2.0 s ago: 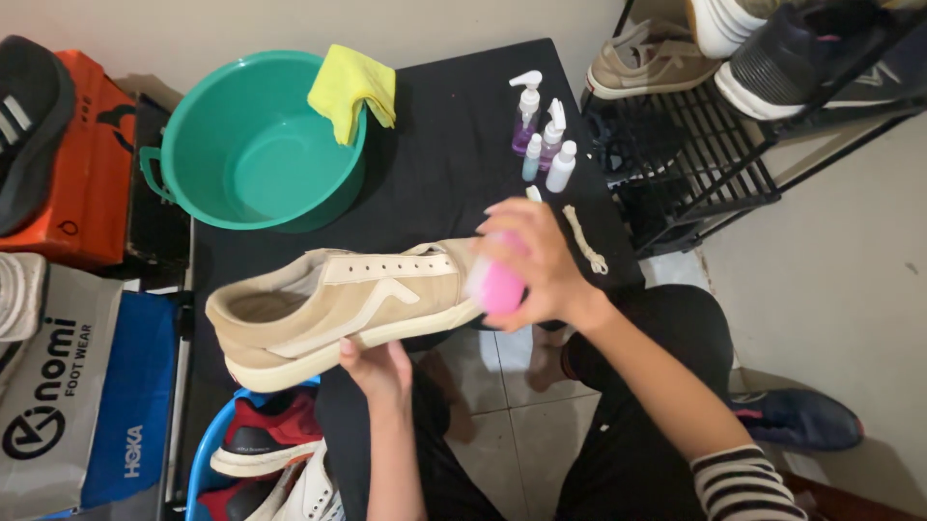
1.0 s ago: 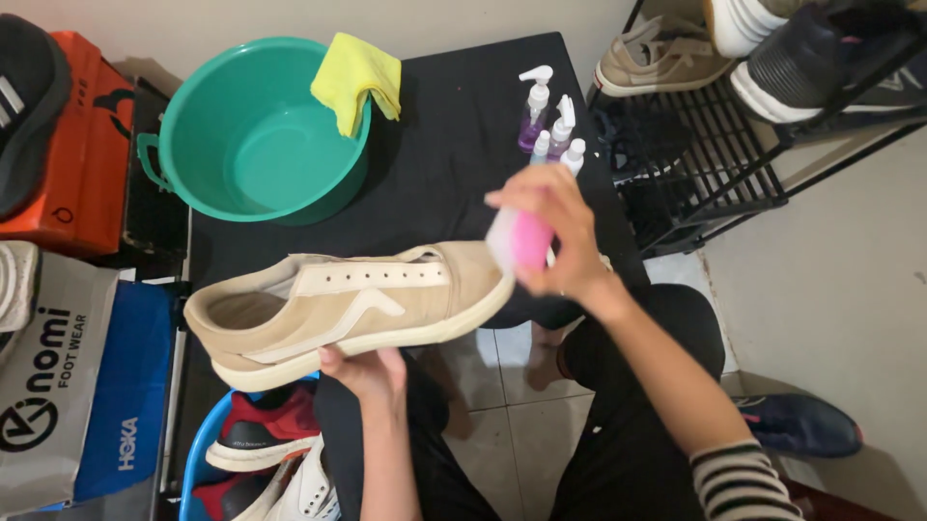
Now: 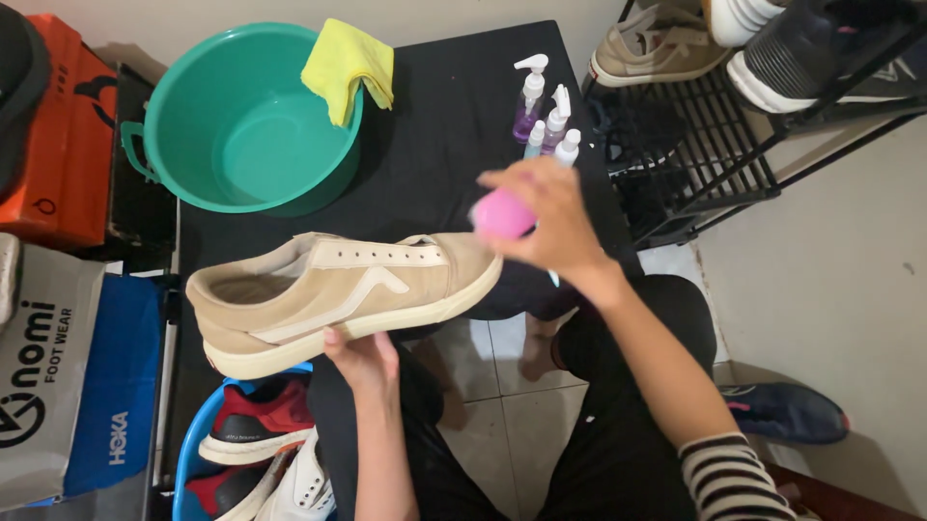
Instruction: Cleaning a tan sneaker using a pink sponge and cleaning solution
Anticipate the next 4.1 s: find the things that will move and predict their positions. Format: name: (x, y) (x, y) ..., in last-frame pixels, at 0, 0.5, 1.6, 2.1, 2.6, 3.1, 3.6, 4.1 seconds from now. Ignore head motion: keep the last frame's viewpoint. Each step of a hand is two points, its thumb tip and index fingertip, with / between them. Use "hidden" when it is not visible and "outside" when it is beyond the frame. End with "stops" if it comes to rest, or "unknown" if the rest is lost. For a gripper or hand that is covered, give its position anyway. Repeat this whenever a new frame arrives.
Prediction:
tan sneaker without laces: (340, 300) (345, 297) (354, 284) (354, 283) (351, 279) (364, 274) stops
pink scrubbing sponge: (504, 213) (520, 209) (519, 215) (511, 234) (481, 256) (449, 272) (515, 218) (501, 256)
left hand: (318, 331)/(321, 287) (313, 331)/(317, 281) (338, 310)/(332, 275) (333, 308)/(334, 276) (357, 297)/(322, 284) (388, 286)/(315, 284) (375, 276)/(313, 286) (383, 268)/(308, 300)
right hand: (477, 242)/(483, 179) (498, 240)/(491, 183) (490, 244)/(494, 189) (492, 270)/(483, 210) (464, 285)/(455, 237) (421, 304)/(422, 251) (575, 163)/(498, 194) (516, 181)/(471, 244)

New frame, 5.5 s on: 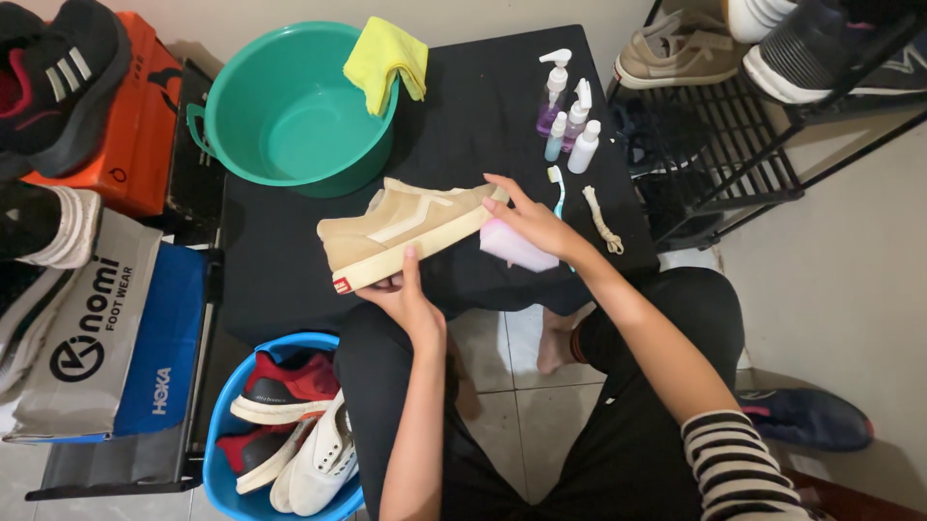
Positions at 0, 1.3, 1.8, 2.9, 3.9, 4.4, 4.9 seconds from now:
tan sneaker without laces: (407, 232) (446, 231) (446, 219) (429, 228) (435, 225) (431, 228) (424, 226)
pink scrubbing sponge: (519, 243) (534, 201) (457, 274) (462, 242) (457, 266) (452, 292) (433, 309)
left hand: (410, 245)/(346, 266) (472, 282)/(384, 228) (469, 276)/(394, 231) (454, 279)/(367, 232) (463, 284)/(381, 229) (458, 285)/(368, 236) (444, 286)/(348, 240)
right hand: (483, 204)/(480, 180) (567, 140)/(500, 159) (449, 359)/(415, 289) (441, 285)/(459, 199) (444, 306)/(435, 231) (458, 350)/(428, 269) (420, 371)/(403, 290)

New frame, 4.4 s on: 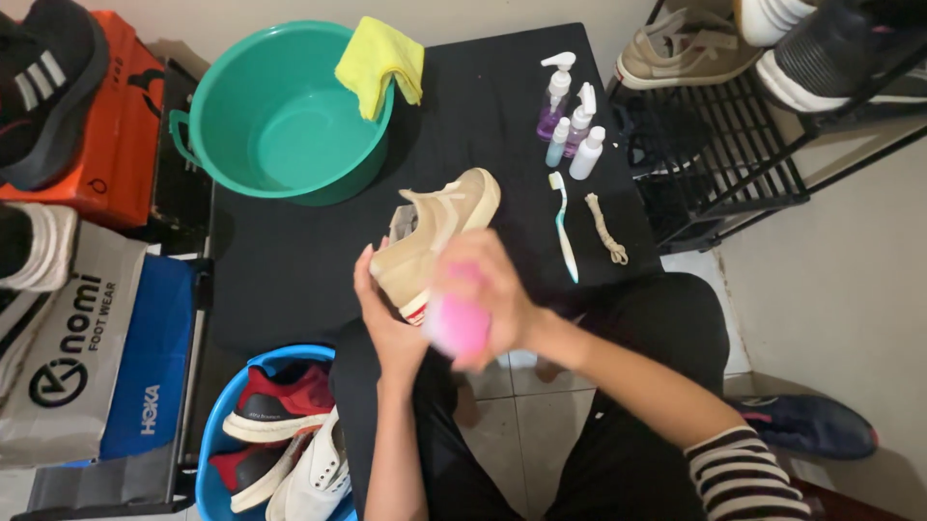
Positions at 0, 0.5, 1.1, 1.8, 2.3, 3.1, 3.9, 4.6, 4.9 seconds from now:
tan sneaker without laces: (433, 240) (425, 236) (418, 238) (415, 236) (425, 237) (416, 241) (409, 237) (404, 234) (393, 223)
pink scrubbing sponge: (458, 316) (437, 332) (454, 290) (479, 228) (480, 245) (458, 246) (428, 291) (494, 202) (515, 201)
left hand: (461, 300)/(367, 248) (446, 300)/(345, 251) (436, 294)/(339, 250) (436, 287)/(334, 246) (442, 296)/(345, 244) (435, 302)/(342, 247) (415, 298)/(316, 248) (405, 284)/(327, 246) (384, 272)/(291, 256)
right hand: (463, 379)/(432, 289) (422, 399)/(405, 312) (454, 335)/(432, 261) (489, 242)/(463, 196) (475, 283)/(467, 220) (430, 273)/(444, 223) (404, 348)/(401, 275) (473, 211)/(486, 187) (522, 157)/(506, 164)

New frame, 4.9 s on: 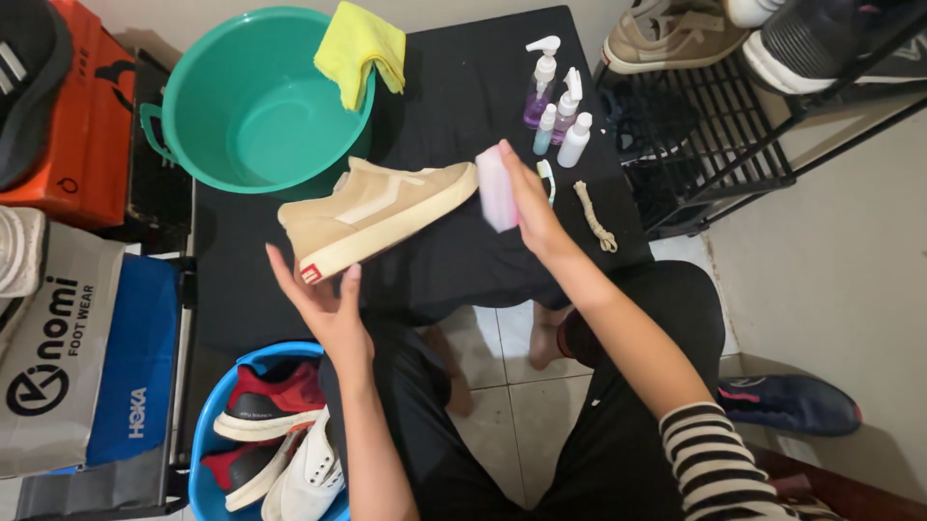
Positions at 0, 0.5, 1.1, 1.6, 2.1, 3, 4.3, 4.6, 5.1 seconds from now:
tan sneaker without laces: (372, 216) (371, 225) (379, 245) (387, 243) (387, 240) (388, 239) (388, 243) (388, 246) (391, 251)
pink scrubbing sponge: (497, 188) (494, 200) (492, 195) (406, 297) (403, 285) (405, 285) (433, 255) (488, 184) (471, 191)
left hand: (365, 266)/(267, 254) (347, 262)/(285, 270) (350, 262)/(303, 288) (369, 274)/(339, 289) (348, 279)/(337, 288) (349, 281)/(334, 289) (358, 282)/(320, 299) (367, 283)/(323, 305) (381, 285)/(340, 295)
right hand: (502, 143)/(486, 151) (489, 147)/(486, 166) (499, 176)/(476, 171) (396, 353)/(374, 284) (399, 345)/(374, 270) (389, 337)/(376, 270) (409, 301)/(414, 235) (502, 187)/(472, 154) (453, 201)/(455, 169)

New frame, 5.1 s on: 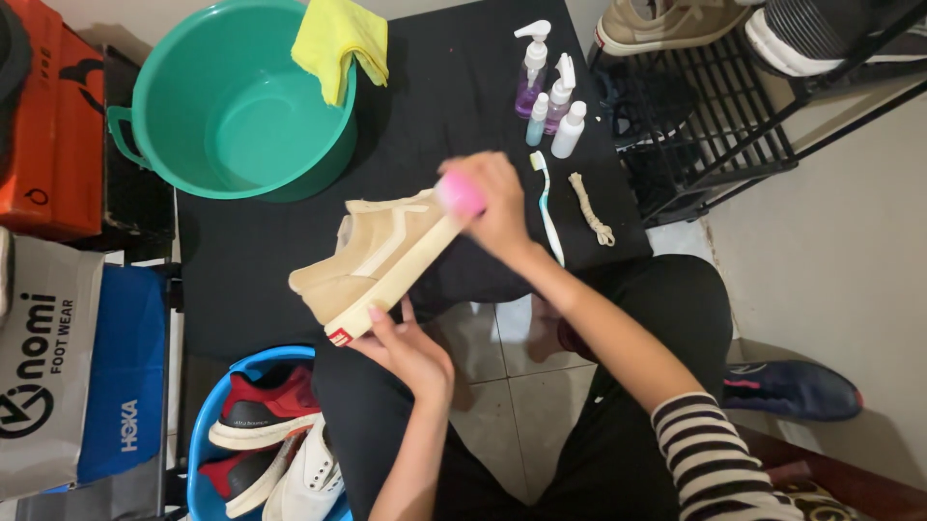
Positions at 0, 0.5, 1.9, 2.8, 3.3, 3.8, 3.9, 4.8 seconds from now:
pink scrubbing sponge: (461, 195) (448, 240) (462, 194) (409, 268) (405, 276) (418, 245) (407, 264) (525, 173)
left hand: (369, 299)/(327, 309) (347, 303)/(321, 306) (345, 302)/(324, 308) (356, 304)/(322, 306) (343, 300)/(318, 301) (337, 290)/(319, 295) (335, 293)/(317, 296) (294, 276)/(287, 271)
right hand: (441, 208)/(442, 171) (420, 279)/(429, 221) (426, 222)/(442, 166) (386, 317)/(376, 246) (390, 331)/(371, 257) (396, 289)/(397, 224) (383, 313)/(369, 250) (566, 120)/(505, 134)

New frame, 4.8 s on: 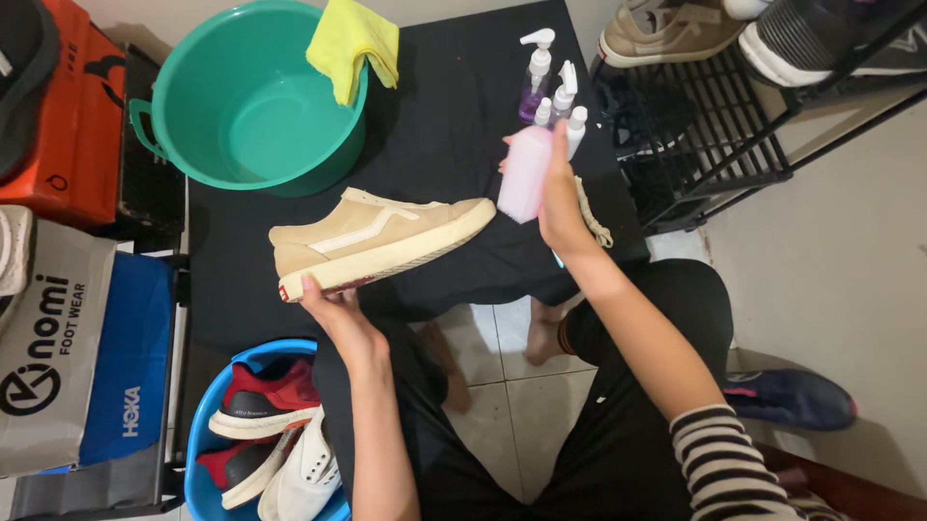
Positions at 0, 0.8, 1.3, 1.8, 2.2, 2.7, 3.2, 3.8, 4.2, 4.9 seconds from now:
pink scrubbing sponge: (526, 174) (484, 204) (472, 225) (462, 232) (445, 245) (463, 237) (488, 195) (504, 188) (508, 178) (467, 218)
left hand: (301, 266)/(294, 264) (305, 266)/(286, 266) (303, 269)/(291, 265) (305, 277)/(294, 274) (306, 277)/(294, 274) (319, 278)/(288, 276) (313, 278)/(293, 273) (305, 273)/(297, 269) (306, 274)/(294, 273) (299, 271)/(293, 271)
right hand: (566, 123)/(507, 136) (465, 222)/(469, 167) (445, 261)/(457, 207) (431, 262)/(449, 207) (412, 291)/(407, 232) (436, 279)/(451, 204) (467, 206)/(466, 159) (501, 177)/(494, 146) (515, 192)/(509, 139) (444, 248)/(449, 197)

